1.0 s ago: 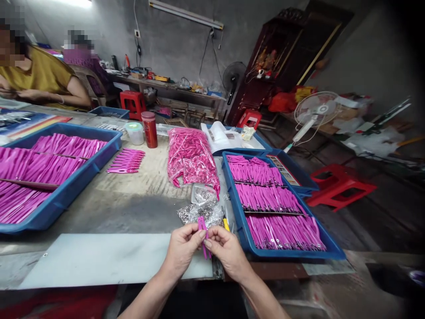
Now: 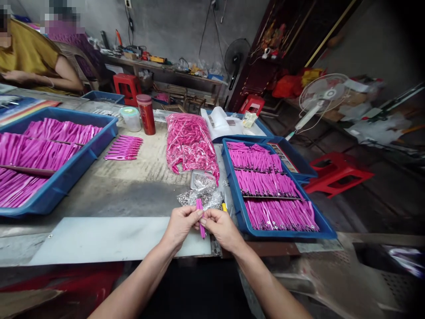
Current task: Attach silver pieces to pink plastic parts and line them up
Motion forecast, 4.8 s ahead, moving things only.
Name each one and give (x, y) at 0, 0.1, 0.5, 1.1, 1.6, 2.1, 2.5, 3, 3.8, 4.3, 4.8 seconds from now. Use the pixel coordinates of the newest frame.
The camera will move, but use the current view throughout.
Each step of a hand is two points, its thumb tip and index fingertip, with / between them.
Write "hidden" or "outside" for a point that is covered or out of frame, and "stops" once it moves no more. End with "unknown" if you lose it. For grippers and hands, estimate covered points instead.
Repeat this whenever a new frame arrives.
long pink plastic part: (199, 218) (199, 217) (198, 217) (193, 208) (191, 207) (192, 209) (193, 215) (197, 235) (187, 202) stops
long pink plastic part with metal tip: (203, 219) (202, 218) (201, 218) (196, 203) (193, 205) (193, 206) (194, 213) (198, 234) (189, 200) stops
left hand: (205, 211)/(202, 219) (206, 211)/(202, 218) (205, 210)/(202, 217) (197, 207)/(196, 217) (194, 209)/(195, 215) (196, 206)/(193, 218) (198, 207)/(193, 216) (206, 228)/(200, 236) (187, 205)/(188, 203) stops
right hand: (199, 218)/(204, 224) (199, 218)/(205, 224) (198, 217)/(204, 222) (200, 202)/(197, 197) (195, 203)/(189, 206) (196, 198)/(191, 200) (197, 197)/(194, 201) (203, 218)/(205, 224) (192, 186)/(194, 193) (174, 171)/(174, 170) (180, 172)/(178, 172)

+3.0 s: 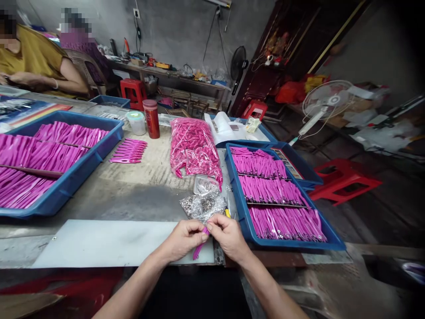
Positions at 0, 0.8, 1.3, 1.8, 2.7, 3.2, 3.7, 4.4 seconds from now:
long pink plastic part: (201, 242) (190, 207) (189, 207) (189, 207) (194, 218) (197, 229) (199, 235) (200, 239)
long pink plastic part with metal tip: (202, 241) (192, 205) (190, 205) (191, 206) (196, 216) (199, 227) (200, 234) (201, 239)
small dark pink plastic cap: hidden hidden hidden (180, 172) (204, 212) (208, 225) (207, 233) (208, 238)
left hand: (210, 235)/(204, 243) (190, 210)/(191, 208) (187, 208)/(189, 209) (188, 209)/(189, 209) (192, 222)/(194, 216) (195, 232)/(196, 227) (198, 238)/(197, 236) (200, 243)/(198, 242)
right hand: (207, 224)/(209, 230) (196, 191)/(198, 198) (178, 175)/(178, 174) (183, 176)/(181, 176) (206, 213)/(200, 211) (212, 227)/(204, 225) (211, 234)/(203, 232) (208, 241)/(203, 239)

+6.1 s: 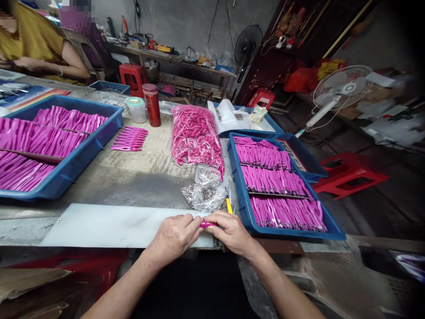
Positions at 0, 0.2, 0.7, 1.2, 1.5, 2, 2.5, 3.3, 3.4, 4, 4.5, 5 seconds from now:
long pink plastic part: (202, 225) (202, 224) (197, 216) (196, 218) (196, 218) (196, 217) (196, 216) (196, 216) (196, 216) (196, 218) stops
long pink plastic part with metal tip: (203, 225) (203, 224) (198, 216) (197, 218) (198, 218) (197, 217) (197, 216) (197, 216) (197, 216) (197, 218) stops
small dark pink plastic cap: (208, 224) (208, 224) (203, 216) (202, 217) (202, 217) (202, 217) (202, 215) (202, 215) (202, 215) (203, 216) (199, 219) (199, 220)
small silver metal piece: hidden hidden hidden hidden hidden (206, 192) (210, 212) (211, 217) (212, 218) (209, 215) (201, 218) (200, 218)
left hand: (200, 227)/(199, 226) (200, 227)/(198, 226) (195, 219)/(193, 218) (195, 220)/(193, 219) (195, 220)/(193, 219) (194, 220)/(193, 219) (194, 219)/(193, 217) (194, 219)/(193, 217) (194, 219)/(193, 217) (195, 219)/(192, 219) stops
right hand: (207, 226)/(200, 224) (206, 226)/(200, 225) (212, 199)/(207, 199) (206, 195)/(206, 198) (206, 195)/(205, 197) (207, 193)/(207, 199) (213, 213)/(215, 221) (212, 223)/(211, 228) (212, 223)/(212, 227) (212, 215)/(213, 224) (202, 215)/(205, 223) (203, 215)/(204, 222)

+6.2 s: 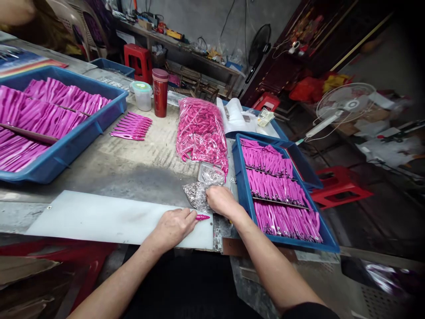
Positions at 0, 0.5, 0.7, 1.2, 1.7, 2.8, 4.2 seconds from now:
small silver metal piece: hidden hidden hidden hidden (209, 194) (211, 216) (204, 217)
right hand: (210, 196)/(209, 198) (210, 196)/(209, 198) (210, 196)/(208, 197) (210, 194)/(210, 198) (212, 195)/(208, 198) (213, 222)/(213, 228) (204, 218)/(206, 226)

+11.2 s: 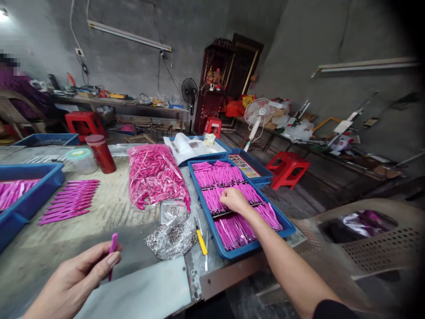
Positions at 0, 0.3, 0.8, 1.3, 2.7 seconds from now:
long pink plastic part: (112, 255) (156, 247) (171, 250) (168, 256) (167, 258)
long pink plastic part with metal tip: (222, 198) (212, 219) (176, 250) (175, 255) (173, 255)
left hand: (118, 260)/(118, 261) (164, 246)/(158, 263) (178, 242)/(180, 246) (175, 249)/(177, 257) (176, 247)/(175, 257)
right hand: (223, 199)/(222, 202) (209, 215)/(211, 218) (173, 257)/(181, 259) (173, 259)/(175, 270) (169, 258)/(172, 269)

